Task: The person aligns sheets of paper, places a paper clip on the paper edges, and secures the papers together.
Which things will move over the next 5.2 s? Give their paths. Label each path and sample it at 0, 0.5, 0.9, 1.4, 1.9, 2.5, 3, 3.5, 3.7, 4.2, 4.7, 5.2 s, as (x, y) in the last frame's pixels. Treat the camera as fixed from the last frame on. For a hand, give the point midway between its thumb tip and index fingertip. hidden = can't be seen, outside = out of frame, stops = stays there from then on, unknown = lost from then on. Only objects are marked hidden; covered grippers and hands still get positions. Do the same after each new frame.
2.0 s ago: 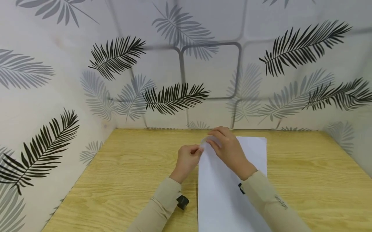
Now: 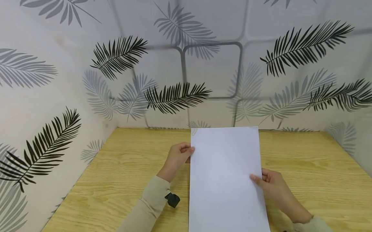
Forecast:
clipped stack of white paper: (226, 175) (227, 169) (222, 163) (219, 162) (220, 165) (220, 168) (220, 170) (220, 171) (220, 170) (219, 165) stops
left hand: (195, 146) (196, 158) (193, 154) (193, 150) (193, 151) (199, 163) (201, 169) (202, 169) (201, 169) (202, 164) stops
right hand: (246, 168) (246, 161) (241, 156) (238, 154) (238, 156) (238, 160) (238, 161) (236, 158) (236, 160) (234, 157) stops

